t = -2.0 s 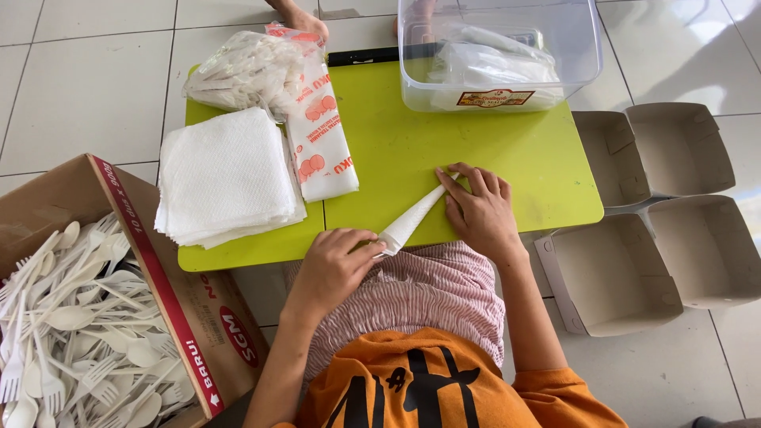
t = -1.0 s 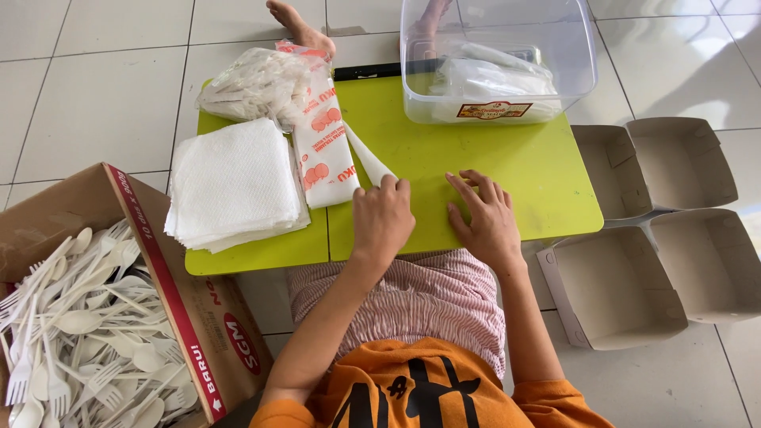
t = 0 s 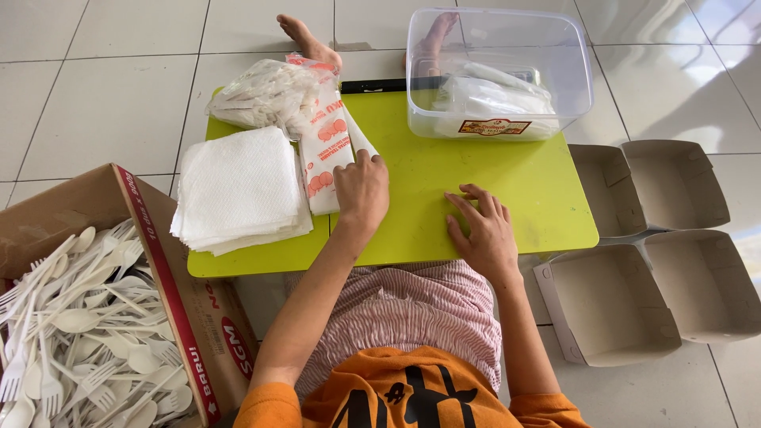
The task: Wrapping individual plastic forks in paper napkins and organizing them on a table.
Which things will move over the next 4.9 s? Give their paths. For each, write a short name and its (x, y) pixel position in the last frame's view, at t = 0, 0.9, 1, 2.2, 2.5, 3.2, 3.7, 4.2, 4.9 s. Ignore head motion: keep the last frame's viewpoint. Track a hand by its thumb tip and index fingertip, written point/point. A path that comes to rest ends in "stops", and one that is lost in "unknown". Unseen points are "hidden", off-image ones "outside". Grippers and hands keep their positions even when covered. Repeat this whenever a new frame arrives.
napkin-wrapped plastic fork: (358, 136) (357, 153) stops
small thin white napkin: hidden hidden hidden (310, 231) (328, 316) (300, 270) (311, 276) (310, 279) (322, 279)
white square paper napkin: hidden hidden hidden hidden hidden (240, 184) (240, 184) (241, 186) (263, 219)
left hand: (374, 178)/(371, 173) (304, 204)/(275, 187) (302, 205)/(276, 187) (357, 258)/(372, 248) (339, 258)/(360, 256) (297, 208)/(283, 193) (295, 216)/(281, 195) (293, 220)/(285, 202) (259, 218)/(270, 216)
right hand: (450, 220)/(447, 196) (346, 232)/(342, 187) (340, 231)/(334, 187) (402, 237)/(388, 172) (409, 252)/(372, 210) (369, 236)/(370, 236) (374, 251)/(374, 248) (371, 250)/(371, 246) (367, 247)/(365, 243)

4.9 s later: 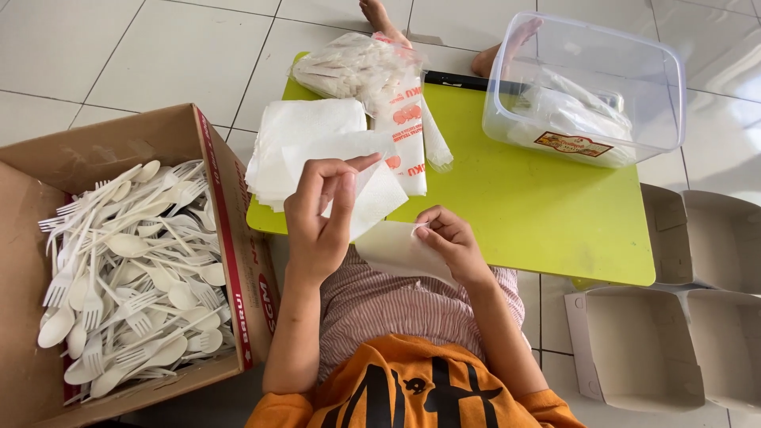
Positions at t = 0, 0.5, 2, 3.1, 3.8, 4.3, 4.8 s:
small thin white napkin: (402, 250) (419, 249) outside hidden hidden hidden hidden
white square paper napkin: (351, 181) (303, 197) (259, 277) (514, 215) (497, 191) stops
left hand: (350, 178)/(359, 178) (188, 204)/(193, 173) (140, 273)/(150, 264) (457, 183)/(464, 174) (419, 221)/(442, 219) (456, 242)/(461, 211) outside
right hand: (420, 232)/(419, 227) (444, 223)/(442, 220) (328, 231)/(282, 153) (566, 192)/(585, 173) (543, 251)/(526, 231) (491, 247)/(489, 237) (241, 225)/(227, 196)

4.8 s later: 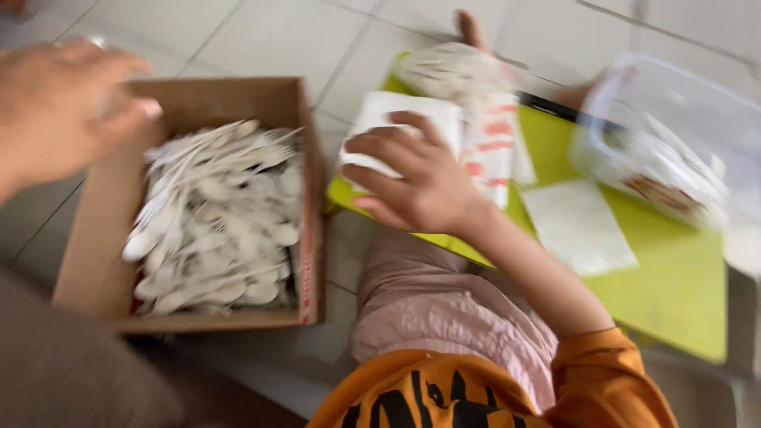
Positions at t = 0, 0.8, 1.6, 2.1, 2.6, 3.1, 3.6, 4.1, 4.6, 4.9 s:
cardboard box of plastic cutlery: (204, 208) (247, 202) (242, 206) (256, 197) stops
left hand: (160, 118)/(153, 87) (287, 317)/(282, 324) (304, 314)/(304, 308) (262, 263)/(245, 262) (237, 257)/(239, 250) (248, 180)/(261, 196) (265, 249)/(260, 236) (273, 260)/(272, 251) (282, 238)/(276, 234) (252, 205)/(241, 176)
right hand: (359, 195)/(354, 166) (310, 200)/(299, 185) (303, 154)/(289, 140) (289, 213)/(286, 214) (298, 239)/(286, 223) (291, 224)/(300, 218) (294, 207)/(296, 202) (285, 191)/(273, 165) (285, 181)/(279, 179) (285, 181)/(275, 176)

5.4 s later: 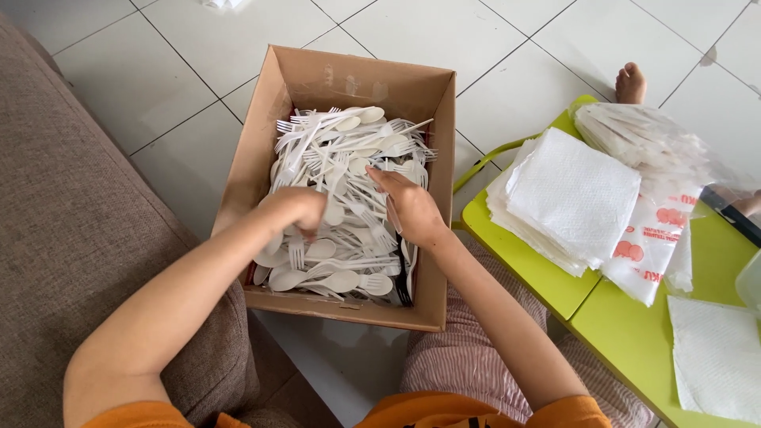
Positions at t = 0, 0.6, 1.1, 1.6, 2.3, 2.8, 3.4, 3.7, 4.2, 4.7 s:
left hand: (314, 240)/(309, 229) (282, 194)/(270, 191) (339, 187)/(327, 154) (315, 162)/(321, 147) (306, 180)/(295, 153) (287, 157)/(288, 158) (313, 175)/(311, 166) (313, 159)/(303, 136) (299, 157)/(319, 129) (312, 163)/(310, 159)
right hand: (391, 193)/(368, 170) (400, 210)/(386, 153) (392, 210)/(387, 162) (387, 210)/(384, 178) (385, 212)/(386, 181) (383, 211)/(384, 180) (381, 214)/(382, 181) (381, 214)/(381, 182) (380, 212)/(377, 179) (378, 216)/(372, 184)

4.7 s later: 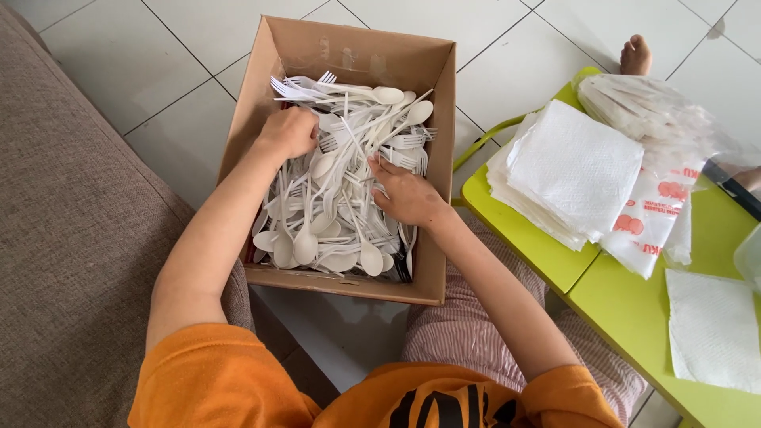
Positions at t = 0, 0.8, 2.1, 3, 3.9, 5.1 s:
clear plastic fork: hidden (390, 129) (366, 148) (630, 315) (649, 330) (658, 335)
left hand: (310, 142)/(308, 137) (363, 135)/(371, 129) (355, 145)/(364, 136) (605, 303)/(617, 301) (623, 311)/(630, 311) (631, 318)/(641, 321)
right hand: (376, 195)/(370, 163) (379, 163)/(367, 146) (373, 168)/(380, 157) (646, 362)/(639, 323) (678, 367)/(683, 357) (471, 372)/(456, 340)

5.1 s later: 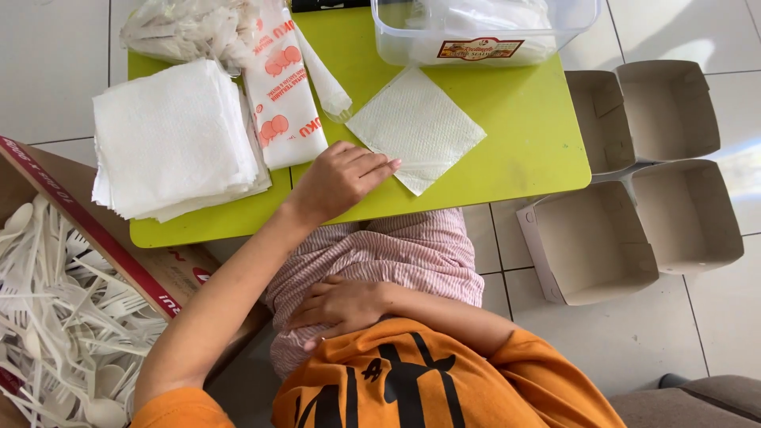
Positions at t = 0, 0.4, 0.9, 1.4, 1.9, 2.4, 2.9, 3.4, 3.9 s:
right hand: (314, 341)/(297, 321) (434, 189)/(430, 177) (452, 170)/(450, 164) (467, 175)/(451, 165) (468, 179)/(452, 166) (465, 180)/(452, 170) (404, 199)/(438, 158) (434, 180)/(451, 156) (414, 169)/(413, 164)

